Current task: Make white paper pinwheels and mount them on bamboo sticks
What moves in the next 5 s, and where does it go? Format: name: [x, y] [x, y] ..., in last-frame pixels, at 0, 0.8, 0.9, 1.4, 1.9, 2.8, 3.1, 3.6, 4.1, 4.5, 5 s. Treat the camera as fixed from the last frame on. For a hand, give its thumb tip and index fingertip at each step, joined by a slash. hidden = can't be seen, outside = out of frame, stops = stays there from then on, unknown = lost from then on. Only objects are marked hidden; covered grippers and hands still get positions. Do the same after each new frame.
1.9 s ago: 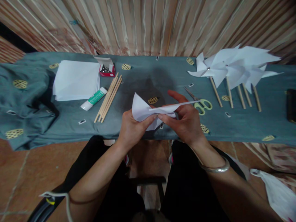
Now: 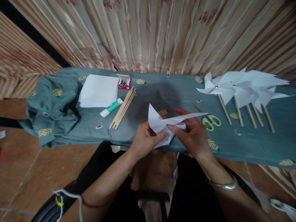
white paper pinwheel: [166, 125] [170, 122] [170, 122] [166, 124] [166, 123] [179, 131] [183, 128] [186, 126] [181, 126] stops
bamboo stick: [126, 110] [126, 110] [126, 110] [126, 110] [132, 108] [162, 120] [165, 120] [172, 121] [176, 120] stops
left hand: [170, 133]/[167, 121] [145, 113]/[149, 110] [135, 109]/[136, 105] [127, 109]/[130, 105] [130, 110]/[134, 107] [161, 123]/[160, 121] [163, 123]/[162, 124] [163, 129]/[163, 129] [164, 130]/[164, 130] stops
right hand: [168, 125]/[174, 110] [171, 124]/[173, 122] [171, 124]/[173, 122] [168, 126]/[168, 124] [169, 126]/[170, 124] [189, 134]/[182, 127] [194, 132]/[188, 122] [195, 131]/[189, 121] [191, 129]/[187, 121] [190, 130]/[188, 122] [189, 131]/[186, 123]

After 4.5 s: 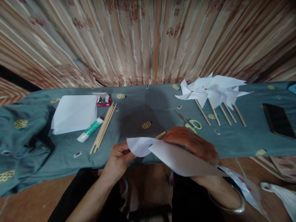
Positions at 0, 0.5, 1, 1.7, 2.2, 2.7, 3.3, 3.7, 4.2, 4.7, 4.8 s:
white paper pinwheel: [157, 149] [156, 150] [156, 151] [156, 150] [156, 149] [155, 147] [154, 146] [152, 148] [146, 175] [151, 155] [151, 154]
bamboo stick: [156, 138] [156, 138] [156, 139] [157, 139] [157, 138] [157, 137] [151, 135] [150, 136] [139, 145] [149, 142] [152, 141]
right hand: [166, 151]/[163, 143] [166, 153]/[162, 144] [165, 155]/[162, 145] [165, 155]/[163, 144] [165, 155]/[164, 144] [165, 153]/[163, 143] [164, 150]/[160, 143] [162, 153]/[158, 146] [156, 173]/[148, 163] [164, 160]/[157, 148] [166, 158]/[159, 147]

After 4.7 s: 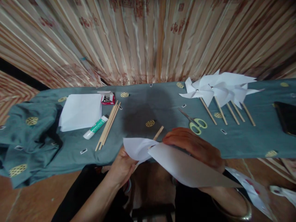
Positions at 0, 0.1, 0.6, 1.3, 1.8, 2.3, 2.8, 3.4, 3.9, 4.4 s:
white paper pinwheel: [156, 152] [157, 151] [158, 147] [160, 138] [158, 141] [153, 145] [150, 148] stops
bamboo stick: [155, 139] [158, 138] [162, 136] [152, 165] [145, 185] [148, 190] [149, 188] [150, 186] stops
right hand: [170, 157]/[163, 145] [171, 155]/[164, 145] [170, 152]/[167, 143] [167, 141]/[166, 139] [158, 142]/[156, 138] unknown

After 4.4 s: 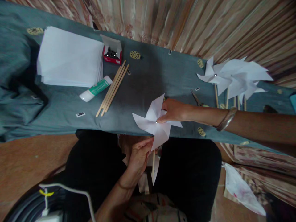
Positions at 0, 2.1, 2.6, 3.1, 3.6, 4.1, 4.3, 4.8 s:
left hand: [159, 142]/[157, 138] [159, 139]/[161, 147] [158, 138]/[159, 150] [157, 137]/[160, 149] [157, 136]/[160, 147] [158, 136]/[162, 147] [158, 136]/[163, 150] [157, 137]/[160, 154]

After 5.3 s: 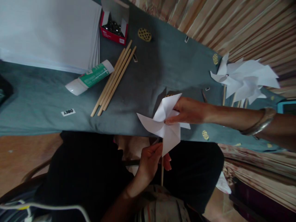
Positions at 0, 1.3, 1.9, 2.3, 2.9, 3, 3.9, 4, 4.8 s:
white paper pinwheel: [164, 121] [204, 93] [235, 107] [238, 108] [230, 99] [221, 99] [210, 89] [221, 94] [224, 98]
bamboo stick: [163, 157] [196, 148] [203, 130] [200, 128] [195, 125] [193, 127] [182, 132] [181, 133] [179, 131]
left hand: [167, 143]/[169, 159] [209, 137]/[199, 145] [207, 144]/[210, 142] [201, 140]/[205, 135] [190, 139]/[194, 132] [189, 140]/[193, 133] [185, 133]/[186, 129] [185, 132]/[186, 129] [182, 130]/[185, 128]
right hand: [166, 122]/[162, 120] [209, 136]/[200, 134] [183, 151]/[176, 148] [173, 146]/[168, 144] [175, 146]/[172, 143] [176, 146]/[173, 143] [292, 106]/outside [268, 101]/[269, 87] [265, 116]/[261, 94]

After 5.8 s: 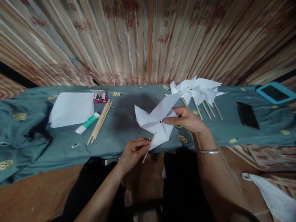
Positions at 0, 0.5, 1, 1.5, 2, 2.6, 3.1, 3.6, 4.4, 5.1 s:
white paper pinwheel: [160, 121] [162, 125] [163, 126] [163, 126] [157, 128] [151, 124] [156, 120] stops
bamboo stick: [151, 142] [153, 148] [152, 149] [152, 149] [149, 151] [146, 147] [147, 141] [147, 140] stops
left hand: [152, 147]/[154, 146] [154, 152]/[157, 153] [153, 153]/[156, 154] [152, 153]/[156, 153] [152, 150]/[156, 149] [149, 145]/[150, 142] [147, 144]/[149, 143] stops
right hand: [163, 122]/[161, 119] [164, 127]/[161, 123] [164, 129]/[161, 125] [164, 129]/[161, 125] [158, 130]/[154, 125] [159, 121]/[157, 120] [152, 128]/[152, 127] [152, 131]/[153, 128] [154, 130]/[154, 130] [153, 130]/[154, 131]

